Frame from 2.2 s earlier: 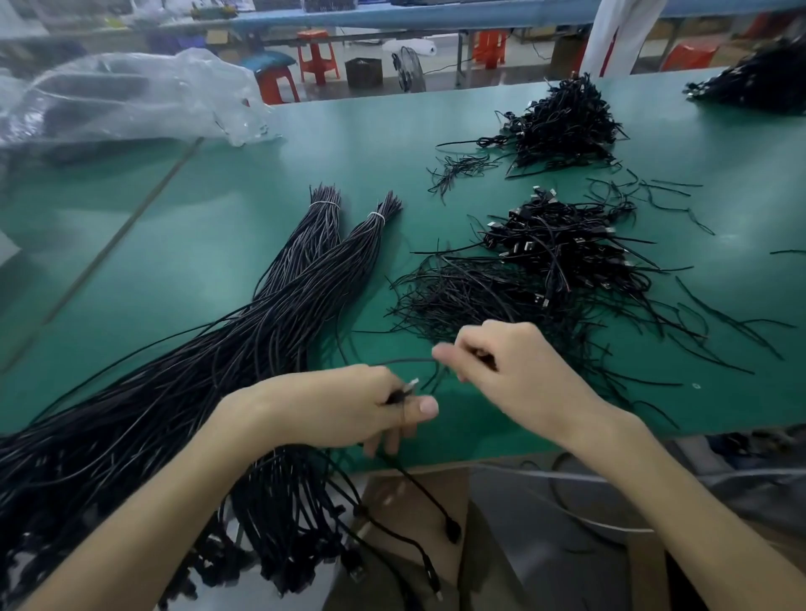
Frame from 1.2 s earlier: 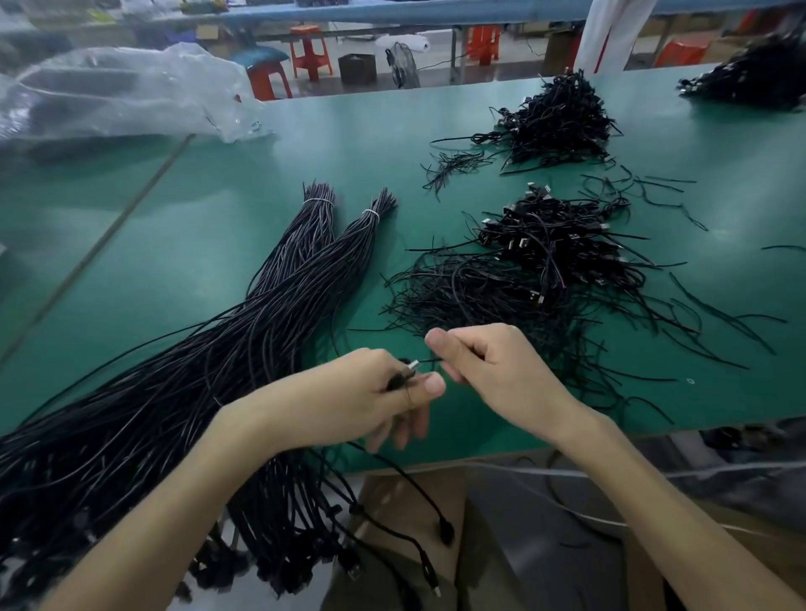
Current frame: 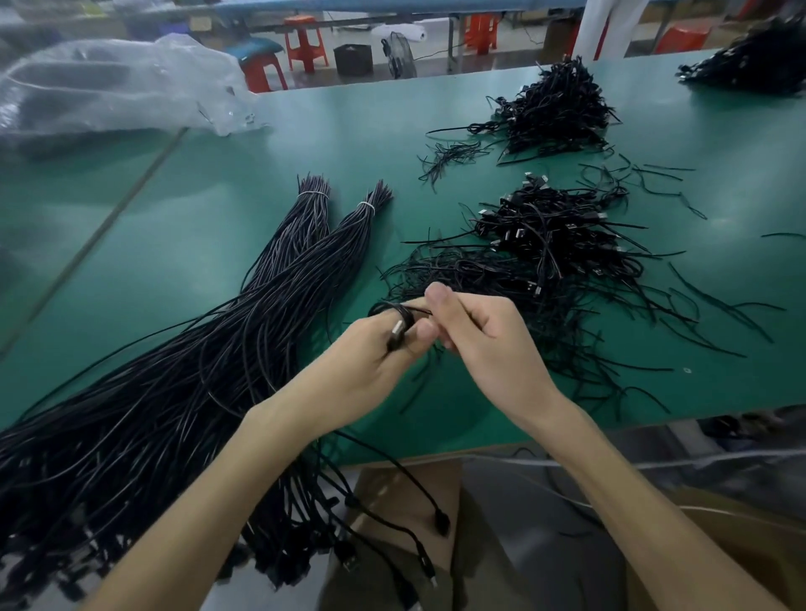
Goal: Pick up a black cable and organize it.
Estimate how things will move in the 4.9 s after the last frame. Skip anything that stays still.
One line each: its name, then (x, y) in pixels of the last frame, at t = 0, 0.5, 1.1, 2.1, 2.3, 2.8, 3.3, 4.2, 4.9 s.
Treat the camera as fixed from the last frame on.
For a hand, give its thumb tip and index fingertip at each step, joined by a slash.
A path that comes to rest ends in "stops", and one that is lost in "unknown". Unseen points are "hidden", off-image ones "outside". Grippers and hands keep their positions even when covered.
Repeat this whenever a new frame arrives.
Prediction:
black USB cable: (398, 321) (374, 294) (378, 294) (429, 312) (433, 301) (439, 300) (439, 302) stops
left hand: (437, 319)/(451, 337) (370, 245)/(419, 255) (395, 252)/(391, 279) (450, 278)/(464, 314) (456, 295)/(478, 309) (456, 303)/(490, 303) (461, 312)/(494, 312) (463, 320)/(488, 323) (460, 325)/(481, 325)
right hand: (433, 286)/(433, 345) (422, 330)/(441, 382) (416, 337)/(425, 335) (428, 335)/(435, 300) (433, 330)/(442, 294) (438, 329)/(452, 290) (439, 328)/(451, 289) (439, 335)/(449, 298) (436, 342)/(447, 302)

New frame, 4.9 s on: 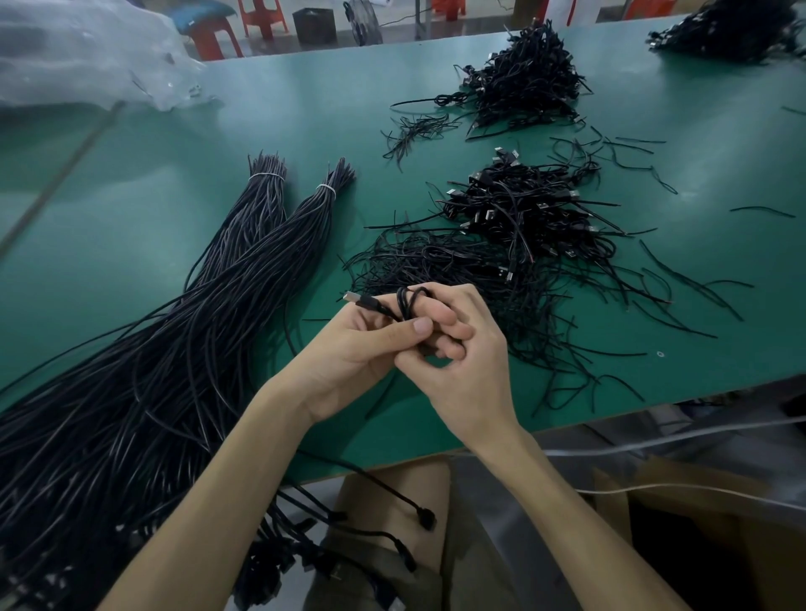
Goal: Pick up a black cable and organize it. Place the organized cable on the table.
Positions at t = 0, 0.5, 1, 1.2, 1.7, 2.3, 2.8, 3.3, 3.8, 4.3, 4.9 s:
black USB cable: (407, 305) (424, 306) (417, 315) (414, 311) (411, 319) (387, 335) (398, 300) (343, 252) (355, 265) stops
left hand: (429, 323)/(452, 322) (418, 317)/(431, 317) (411, 316)/(419, 313) (410, 321)/(416, 314) (412, 312)/(391, 310) (404, 335)/(378, 351) (390, 274)/(369, 305) (329, 239)/(333, 283) (342, 251)/(338, 291) (343, 250)/(337, 290) (344, 250)/(332, 295)
right hand: (404, 342)/(415, 296) (413, 318)/(423, 283) (400, 331)/(414, 282) (403, 334)/(418, 280) (404, 333)/(402, 338) (399, 348)/(402, 359) (406, 320)/(421, 293) (430, 316)/(446, 294) (432, 312)/(437, 311) (449, 296)/(451, 297) (455, 296)/(457, 287)

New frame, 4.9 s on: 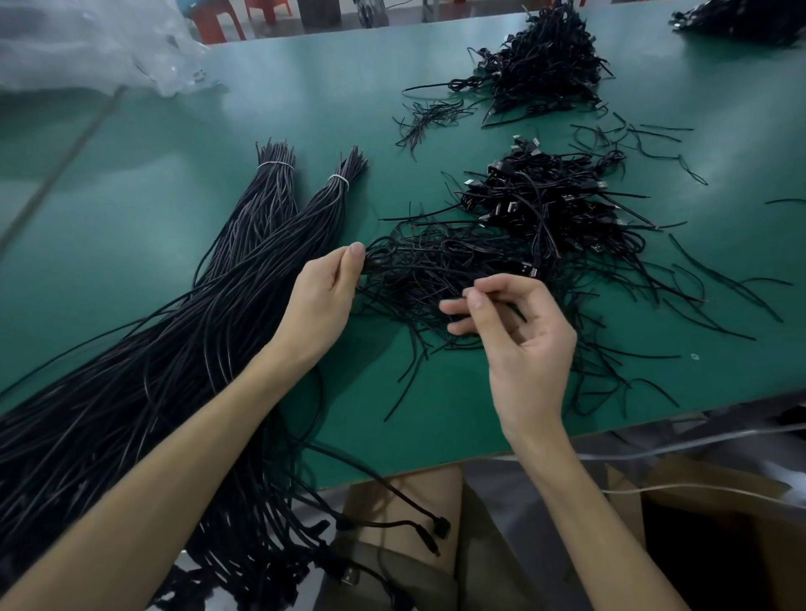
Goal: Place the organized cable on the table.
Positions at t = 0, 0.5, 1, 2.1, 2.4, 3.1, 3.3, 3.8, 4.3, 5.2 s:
black USB cable: (369, 265) (395, 285) (418, 299) (411, 299) (412, 300) (430, 315) (425, 315) (420, 319) stops
black twist tie: (461, 297) (436, 300) (441, 298) (424, 309) (423, 311) (412, 325) (407, 324) (407, 327) hidden hidden
left hand: (358, 243)/(345, 291) (388, 255)/(390, 301) (415, 276)/(409, 327) (403, 263)/(408, 320) (405, 266)/(406, 322) (423, 291)/(406, 340) (419, 289)/(411, 344) (413, 289)/(390, 344) (411, 285)/(388, 333) (413, 278)/(401, 348)
right hand: (478, 294)/(480, 285) (459, 306)/(461, 301) (460, 306)/(463, 300) (432, 316)/(437, 317) (429, 320)/(433, 320) (405, 335)/(414, 289) (401, 333)/(412, 291) (403, 334)/(424, 334) (410, 325)/(426, 327) (410, 324)/(425, 344)

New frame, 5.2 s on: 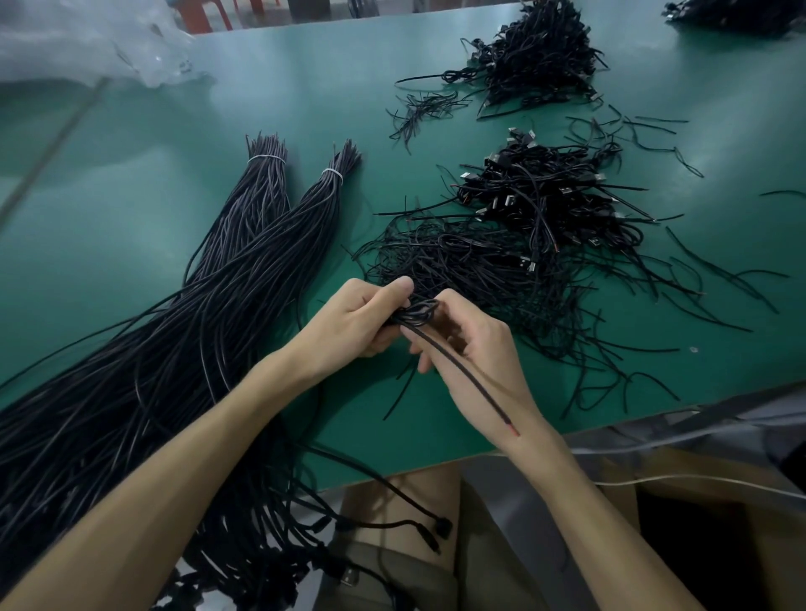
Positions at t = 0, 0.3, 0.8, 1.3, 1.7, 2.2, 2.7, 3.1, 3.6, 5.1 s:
black USB cable: (413, 312) (412, 307) (424, 292) (428, 303) (418, 316) (429, 303) (430, 288) (429, 298) (415, 312) (420, 302)
left hand: (410, 274)/(398, 345) (408, 267)/(417, 327) (412, 296)/(439, 275) (429, 308)/(425, 294) (419, 325)/(419, 298) (427, 311)/(416, 289) (402, 267)/(422, 263) (411, 299)/(442, 270) (419, 282)/(407, 307) (430, 321)/(403, 308)
right hand: (407, 321)/(422, 341) (441, 303)/(442, 322) (443, 297)/(443, 321) (424, 310)/(427, 322) (440, 322)/(441, 337) (439, 309)/(434, 305) (441, 305)/(445, 323) (441, 300)/(448, 324) (431, 308)/(436, 327) (433, 319)/(424, 312)

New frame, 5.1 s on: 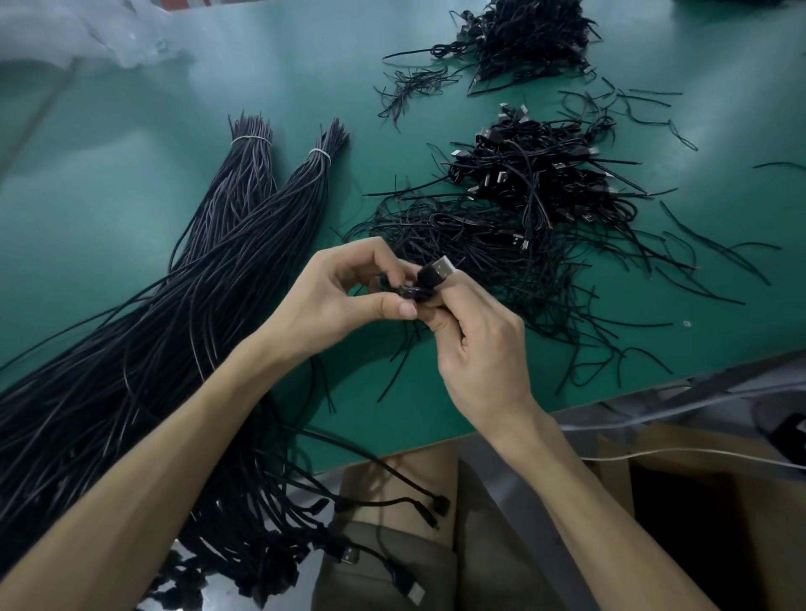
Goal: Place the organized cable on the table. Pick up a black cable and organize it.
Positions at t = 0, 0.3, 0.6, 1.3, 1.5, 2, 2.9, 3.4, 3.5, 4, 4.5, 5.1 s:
black USB cable: (413, 285) (421, 282) (424, 279) (404, 291) (416, 279) (419, 261) (468, 257) (466, 261) (501, 253) (503, 189) hidden hidden
black twist tie: hidden hidden hidden (408, 303) (413, 293) (413, 263) hidden hidden hidden hidden hidden hidden
black USB cable: hidden hidden hidden hidden hidden hidden hidden hidden hidden hidden (240, 315) (323, 243)
left hand: (423, 304)/(396, 291) (428, 291)/(399, 277) (424, 288)/(403, 294) (404, 267)/(397, 284) (407, 262)/(403, 281) (396, 263)/(404, 249) (347, 223)/(345, 226) (352, 228)/(346, 239) (346, 224)/(340, 227) (273, 236)/(251, 230) (378, 282)/(381, 283) (288, 273)/(270, 312)
right hand: (427, 301)/(418, 295) (427, 298)/(422, 303) (425, 299)/(429, 310) (420, 296)/(431, 321) (424, 294)/(437, 311) (433, 276)/(446, 248) (475, 261)/(473, 271) (482, 263)/(472, 289) (502, 242)/(487, 266) (524, 190)/(528, 195) (422, 290)/(388, 228) (635, 195)/(605, 195)

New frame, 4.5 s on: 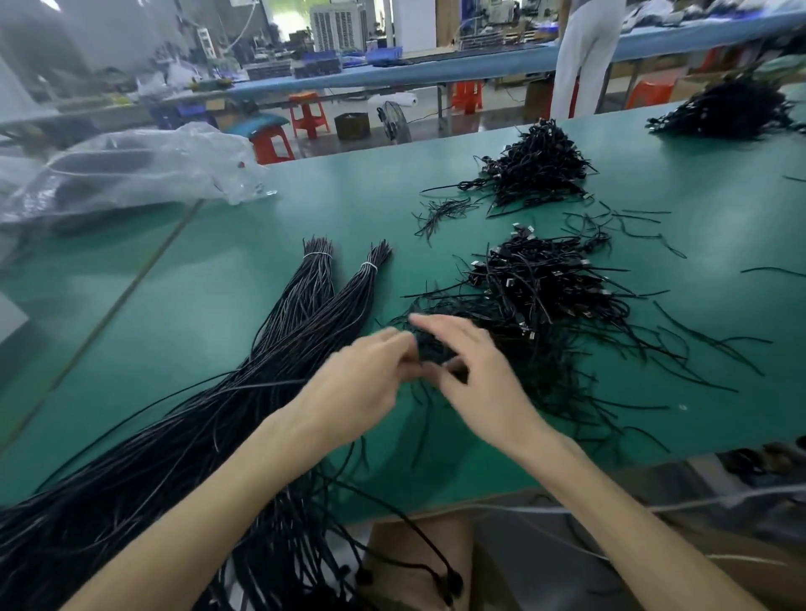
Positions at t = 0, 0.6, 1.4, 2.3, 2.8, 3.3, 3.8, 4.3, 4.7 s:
black USB cable: (302, 382) (366, 330) (417, 348) (413, 403) (384, 389) (352, 360) (392, 386) (349, 342) (386, 382)
left hand: (406, 360)/(407, 361) (339, 351)/(323, 381) (376, 349)/(387, 335) (434, 421)/(432, 450) (404, 391)/(424, 408) (331, 316)/(388, 311) (409, 397)/(412, 419) (335, 302)/(377, 324) (408, 390)/(411, 423)
right hand: (440, 367)/(414, 319) (603, 296)/(577, 297) (472, 372)/(454, 376) (408, 368)/(446, 410) (384, 339)/(416, 397) (366, 385)/(387, 429) (405, 340)/(431, 398) (376, 374)/(400, 418) (398, 331)/(435, 382)

